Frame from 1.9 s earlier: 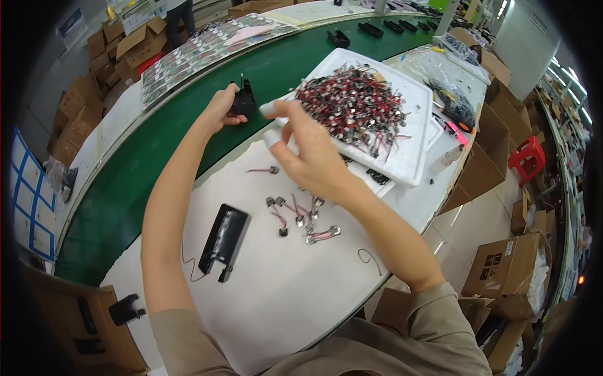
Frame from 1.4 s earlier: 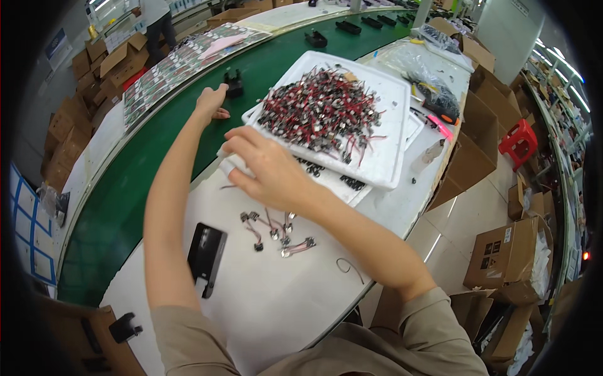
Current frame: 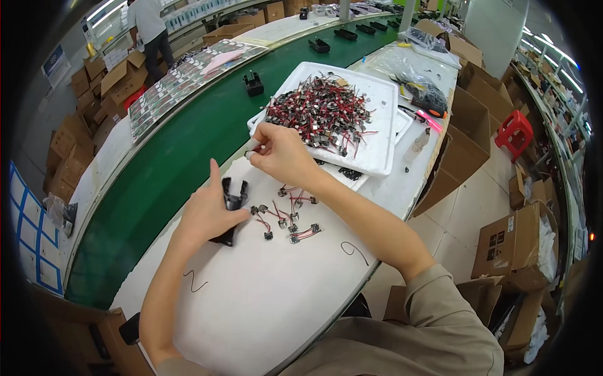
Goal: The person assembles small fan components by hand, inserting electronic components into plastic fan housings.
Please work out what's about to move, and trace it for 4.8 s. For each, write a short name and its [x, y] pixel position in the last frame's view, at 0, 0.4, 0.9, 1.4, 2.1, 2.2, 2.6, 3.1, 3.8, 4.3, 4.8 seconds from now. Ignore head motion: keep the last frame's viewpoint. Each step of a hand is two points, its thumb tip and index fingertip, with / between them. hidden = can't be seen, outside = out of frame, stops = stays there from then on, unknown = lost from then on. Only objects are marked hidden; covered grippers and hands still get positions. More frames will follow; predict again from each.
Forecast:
black plastic fan housing: [229, 211] [229, 192] [230, 193] [227, 196] [222, 202] [220, 200] [222, 118] [245, 91] stops
black plastic fan housing: [131, 329] [131, 329] [131, 329] [131, 329] [131, 329] [131, 329] [131, 329] [131, 329] [143, 311] [215, 172] [223, 179]
small component with red and black wires: [253, 150] [235, 160] [240, 163] [240, 167] [239, 169] hidden hidden hidden hidden hidden hidden
small component with red and black wires: [264, 210] [264, 210] [264, 210] [264, 210] [264, 210] [264, 210] [264, 210] [264, 210] [254, 205] [249, 172] [250, 181]
left hand: [243, 210]/[205, 165] [245, 181]/[230, 147] [220, 162]/[249, 171] [215, 159]/[253, 166] [225, 165]/[253, 168] [228, 168]/[251, 167] [224, 105]/[225, 112] [181, 192]/[170, 180] [147, 328]/[128, 295] [196, 155]/[230, 160] [217, 153]/[242, 153]
right hand: [250, 155]/[257, 149] [241, 165]/[241, 143] [247, 166]/[248, 143] [253, 165]/[256, 144] [250, 170]/[250, 149] [249, 166]/[250, 143] [249, 148]/[248, 127] [249, 164]/[248, 152] [272, 202]/[255, 199] [261, 174]/[261, 166] [273, 170]/[263, 168]

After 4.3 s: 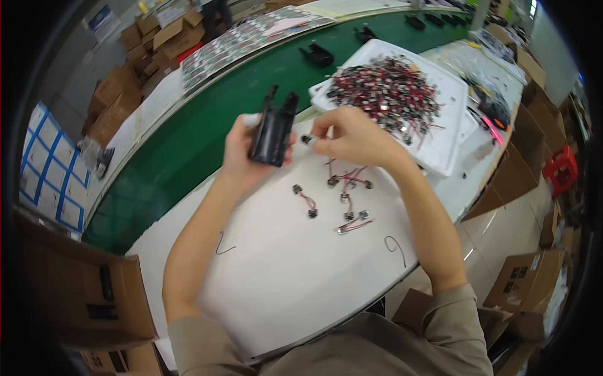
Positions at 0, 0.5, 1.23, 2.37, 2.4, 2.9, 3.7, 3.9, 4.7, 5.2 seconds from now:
black plastic fan housing: [273, 132] [277, 141] [277, 150] [285, 156] [285, 156] [286, 159] [287, 114] [289, 77] [340, 53] [340, 53]
black plastic fan housing: [106, 283] [106, 283] [106, 283] [106, 283] [106, 283] [106, 283] hidden hidden hidden [106, 269]
small component with red and black wires: [308, 139] [308, 148] [304, 125] [302, 127] [302, 127] [306, 131] hidden hidden hidden hidden
small component with red and black wires: [298, 190] [298, 190] [298, 190] [298, 190] [298, 190] [298, 190] [298, 190] [298, 190] [298, 190] [287, 172]
left hand: [253, 112]/[289, 123] [277, 114]/[303, 118] [278, 121]/[306, 134] [287, 123]/[313, 138] [288, 124]/[313, 139] [285, 124]/[312, 137] [269, 97]/[290, 110] [279, 66]/[282, 80] [238, 120]/[227, 116] [126, 260]/[109, 261]
right hand: [320, 144]/[321, 135] [333, 143]/[323, 138] [320, 130]/[317, 120] [315, 137]/[317, 124] [315, 137]/[317, 124] [312, 139]/[317, 129] [310, 118]/[316, 99] [303, 121]/[307, 106] [298, 154]/[306, 142] [305, 183]/[289, 177]

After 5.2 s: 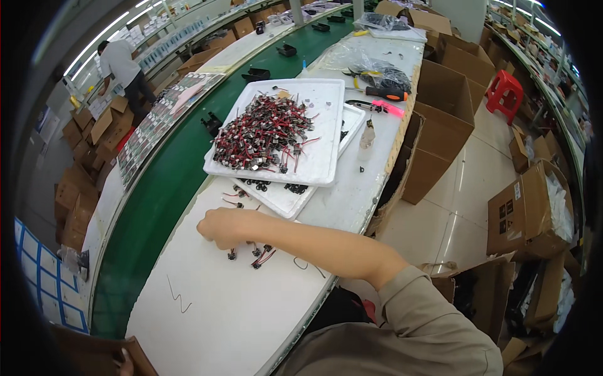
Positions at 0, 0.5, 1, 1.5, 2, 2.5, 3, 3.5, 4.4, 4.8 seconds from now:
black plastic fan housing: [119, 356] [118, 361] [126, 347] [144, 238] [164, 204] [205, 211] [214, 215] [218, 215] [218, 215] [223, 217]
small component with red and black wires: [206, 235] [206, 228] [203, 230] [196, 196] [193, 182] [196, 191] [204, 193] [207, 194] hidden hidden
left hand: [132, 346]/[121, 351] [125, 352]/[117, 363] [130, 353]/[124, 356] [172, 251]/[157, 223] [192, 199]/[183, 193] [206, 218]/[205, 180] [196, 212]/[213, 188] [196, 209]/[217, 193] [195, 209]/[217, 194] [202, 209]/[222, 200]
right hand: [227, 238]/[215, 237] [227, 227]/[211, 229] [224, 231]/[208, 232] [196, 193]/[196, 184] [200, 181]/[191, 171] [207, 191]/[209, 185] [216, 193]/[214, 186] [219, 194]/[217, 186] [216, 197]/[222, 196] [220, 198]/[223, 192]

